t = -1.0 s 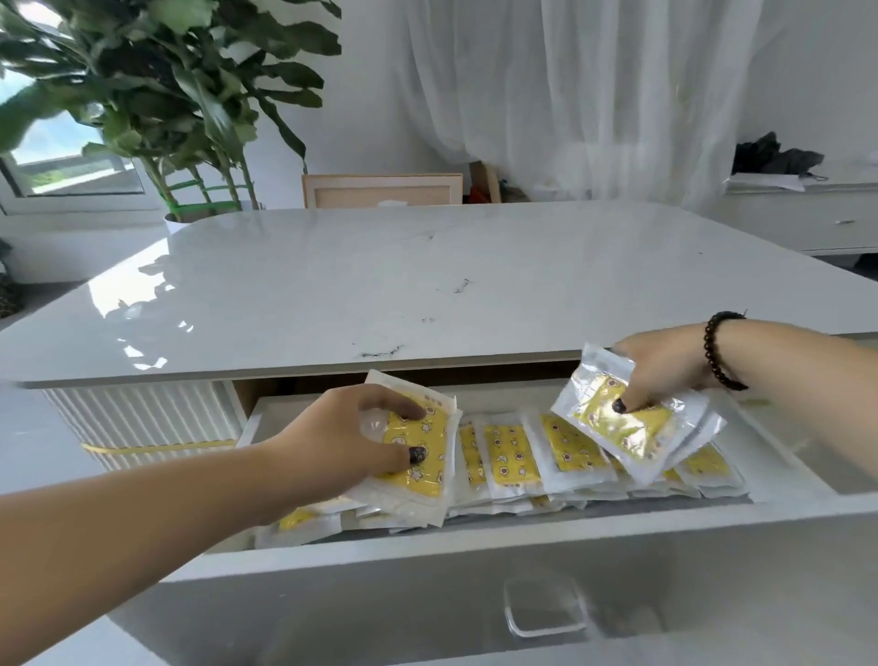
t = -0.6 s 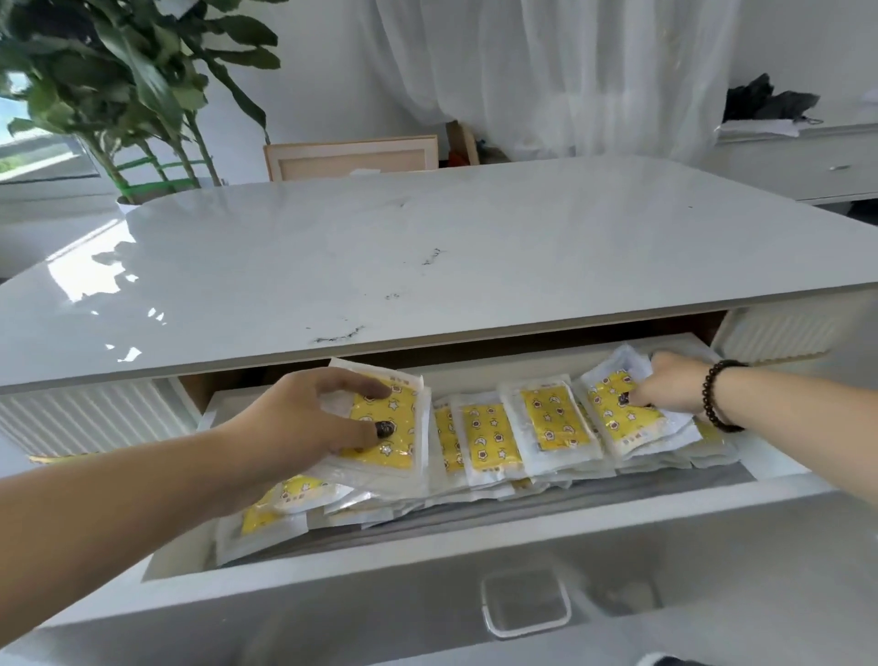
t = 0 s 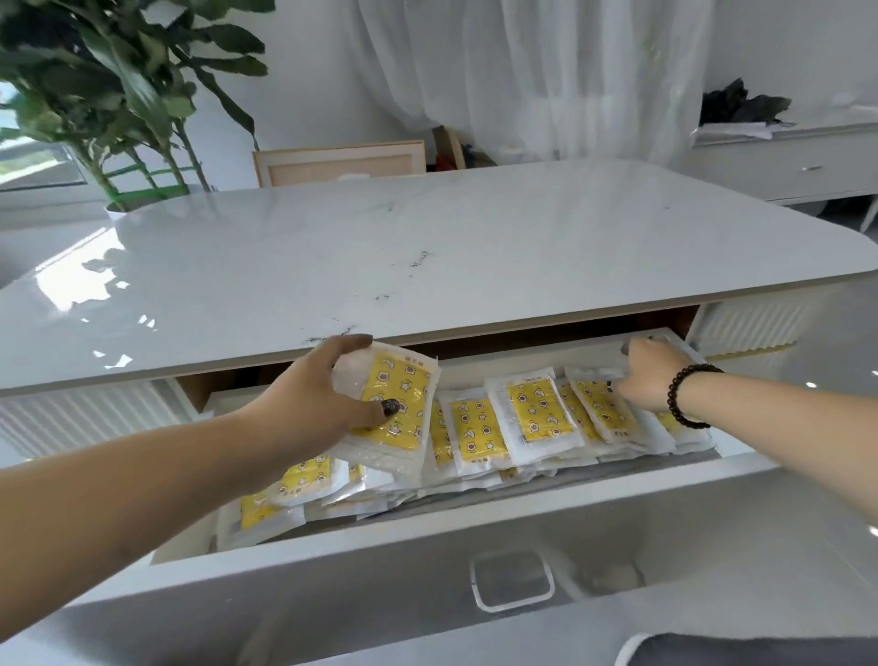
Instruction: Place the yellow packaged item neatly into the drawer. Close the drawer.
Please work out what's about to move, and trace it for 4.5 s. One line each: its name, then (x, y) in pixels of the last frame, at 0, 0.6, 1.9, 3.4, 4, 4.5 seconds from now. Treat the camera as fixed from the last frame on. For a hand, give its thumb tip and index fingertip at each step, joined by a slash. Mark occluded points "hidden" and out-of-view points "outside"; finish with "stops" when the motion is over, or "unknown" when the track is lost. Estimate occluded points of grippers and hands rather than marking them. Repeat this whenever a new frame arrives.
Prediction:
yellow packets in white wrappers: (390, 408) (348, 371) (651, 392) hidden hidden hidden
white drawer with clear handle: (487, 514) (487, 514) (487, 514) (443, 505) (440, 406) (434, 383)
left hand: (398, 408)/(381, 334) (331, 388)/(318, 352) (363, 439)/(392, 416) (296, 542)/(308, 505) (317, 381)/(278, 332) (291, 350)/(282, 322)
right hand: (614, 382)/(628, 353) (371, 344)/(373, 359) (660, 385)/(663, 365) (487, 514)/(473, 473) (471, 358)/(480, 316) (538, 352)/(507, 336)

